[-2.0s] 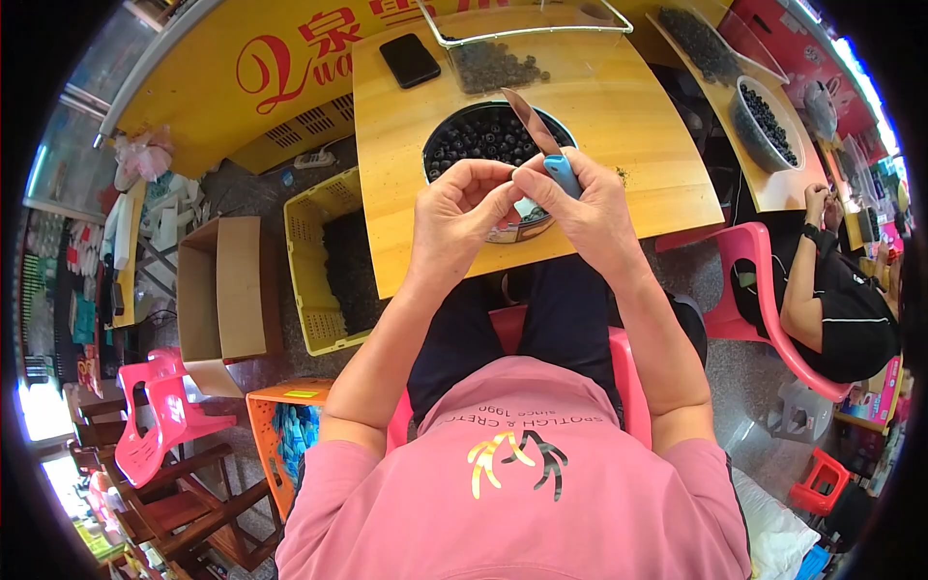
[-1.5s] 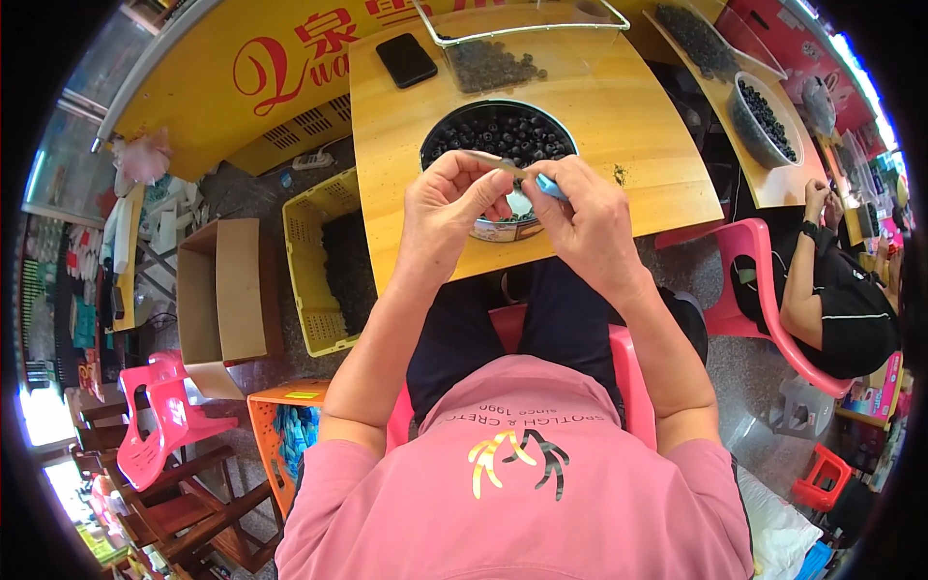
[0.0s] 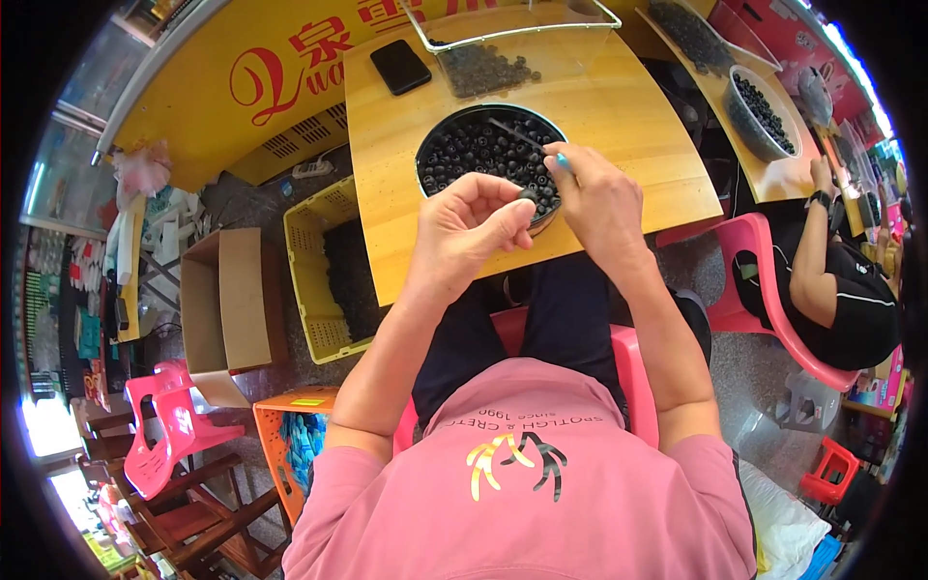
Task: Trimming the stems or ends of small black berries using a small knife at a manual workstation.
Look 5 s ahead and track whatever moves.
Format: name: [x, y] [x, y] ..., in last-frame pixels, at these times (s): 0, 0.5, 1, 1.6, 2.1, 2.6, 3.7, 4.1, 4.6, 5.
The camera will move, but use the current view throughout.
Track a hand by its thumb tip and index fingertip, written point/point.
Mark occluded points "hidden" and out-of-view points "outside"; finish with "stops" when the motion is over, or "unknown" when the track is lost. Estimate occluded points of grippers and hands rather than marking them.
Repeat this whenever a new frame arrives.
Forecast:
small knife with blue handle: [539, 146] [549, 140] [538, 154] [520, 176] [523, 165] [542, 145] [509, 183] [554, 152] [543, 167] [521, 185]
small black berry: [528, 196] [512, 175] [507, 176] [507, 177] [509, 200] [501, 178] [492, 176] [495, 186] [511, 199] [505, 191]
left hand: [518, 197]/[514, 190] [515, 190]/[511, 177] [500, 184]/[504, 172] [496, 183]/[502, 176] [494, 198]/[501, 188] [498, 193]/[500, 172] [484, 186]/[484, 176] [486, 199]/[489, 183] [505, 205]/[507, 188] [499, 204]/[499, 188]
right hand: [552, 164]/[552, 151] [528, 172]/[525, 181] [531, 179]/[528, 179] [531, 191]/[534, 177] [531, 183]/[534, 171] [519, 166]/[507, 180] [519, 194]/[521, 183] [531, 176]/[523, 181] [525, 180]/[514, 204] [525, 200]/[529, 189]

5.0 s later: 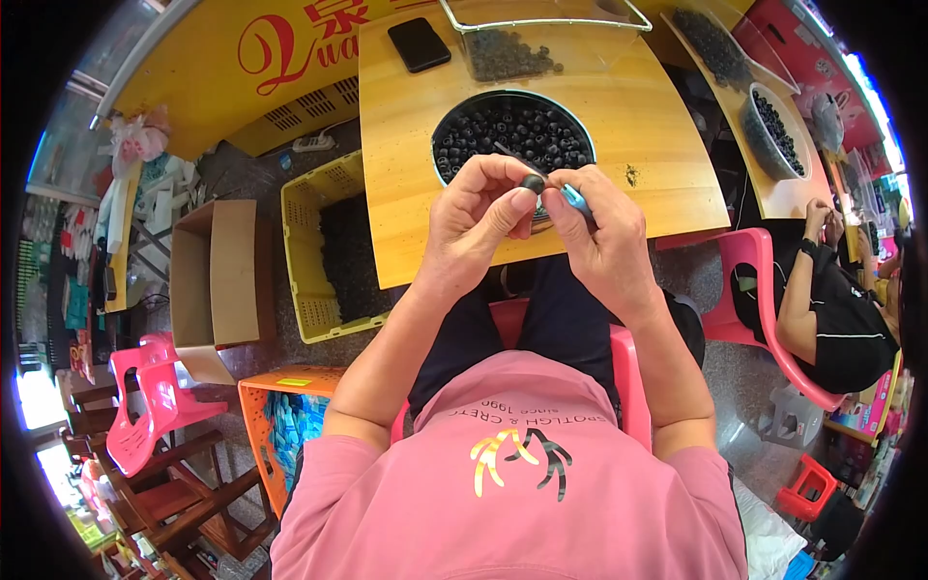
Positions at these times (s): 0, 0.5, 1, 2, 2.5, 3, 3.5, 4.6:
small knife with blue handle: [548, 178] [548, 183] [549, 184] [576, 154] [568, 175] [617, 176] [641, 188] [586, 159]
small black berry: [532, 183] [533, 180] [536, 172] [534, 178] [536, 208] hidden hidden hidden
left hand: [525, 195]/[525, 179] [531, 189]/[531, 174] [531, 187]/[530, 168] [531, 192]/[531, 174] [537, 223]/[534, 204] [327, 215]/[320, 201] [486, 181]/[490, 178] [546, 184]/[544, 163]
right hand: [552, 194]/[556, 183] [566, 194]/[564, 175] [567, 193]/[567, 174] [565, 179]/[558, 183] [549, 189]/[539, 207] [594, 190]/[582, 202] [621, 201]/[607, 210] [574, 164]/[551, 192]

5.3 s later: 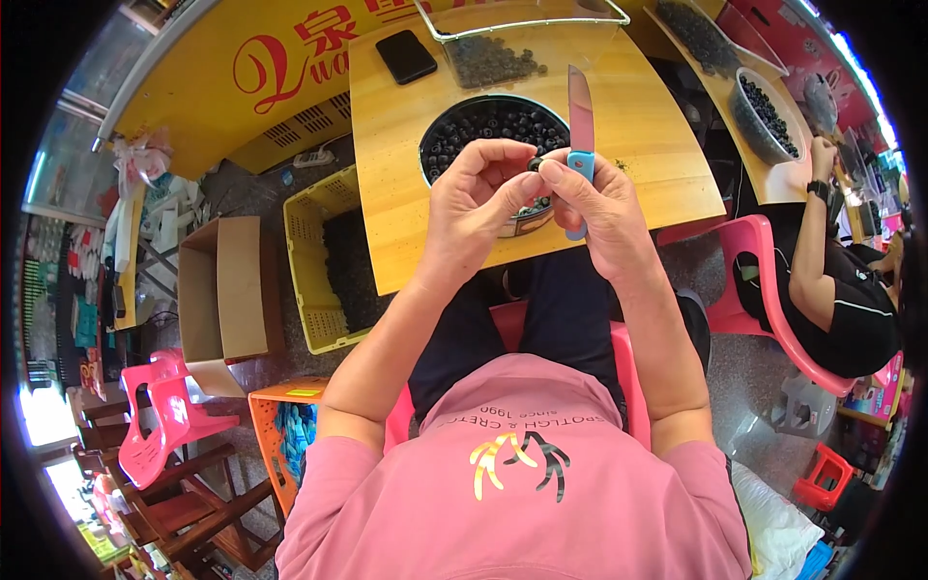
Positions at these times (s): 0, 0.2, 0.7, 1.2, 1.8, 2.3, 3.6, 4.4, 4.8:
small knife with blue handle: [581, 146] [582, 149] [575, 146] [566, 139] [555, 148] [536, 178] [522, 184] [552, 148] [524, 185]
small black berry: [536, 164] [535, 169] [529, 173] [523, 175] [518, 173] [505, 166] [510, 174] [515, 173] [514, 180]
left hand: [533, 178]/[524, 157] [533, 183]/[531, 161] [522, 184]/[526, 177] [523, 181]/[524, 169] [517, 182]/[519, 171] [502, 174]/[505, 162] [510, 185]/[508, 170] [512, 185]/[513, 166] [509, 188]/[510, 175]
right hand: [553, 165]/[542, 168] [554, 167]/[545, 173] [547, 165]/[539, 167] [537, 168]/[532, 169] [539, 174]/[535, 175] [539, 192]/[540, 181] [542, 194]/[534, 173] [531, 175]/[526, 184] [526, 201]/[529, 194]

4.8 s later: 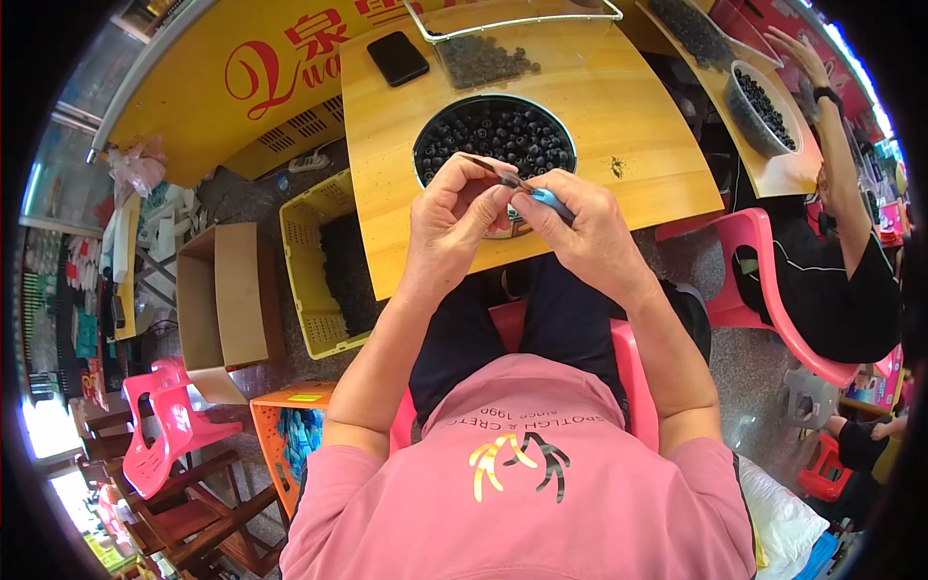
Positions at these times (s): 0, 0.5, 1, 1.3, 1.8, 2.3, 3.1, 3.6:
small knife with blue handle: [521, 186] [525, 189] [545, 155] [542, 158] [539, 169] [541, 169] [594, 159] [606, 165]
small black berry: [510, 181] [508, 184] [504, 199] [510, 193] [503, 199] [503, 197] hidden hidden
left hand: [505, 189]/[506, 176] [506, 195]/[506, 184] [501, 206]/[501, 193] [508, 206]/[507, 188] [502, 214]/[502, 195] [502, 212]/[498, 193] [298, 202]/[288, 193] [489, 188]/[489, 179]
right hand: [523, 202]/[526, 195] [529, 204]/[528, 201] [534, 183]/[529, 188] [527, 178]/[521, 193] [520, 185]/[515, 199] [522, 191]/[511, 198] [569, 178]/[555, 179] [582, 182]/[568, 183]

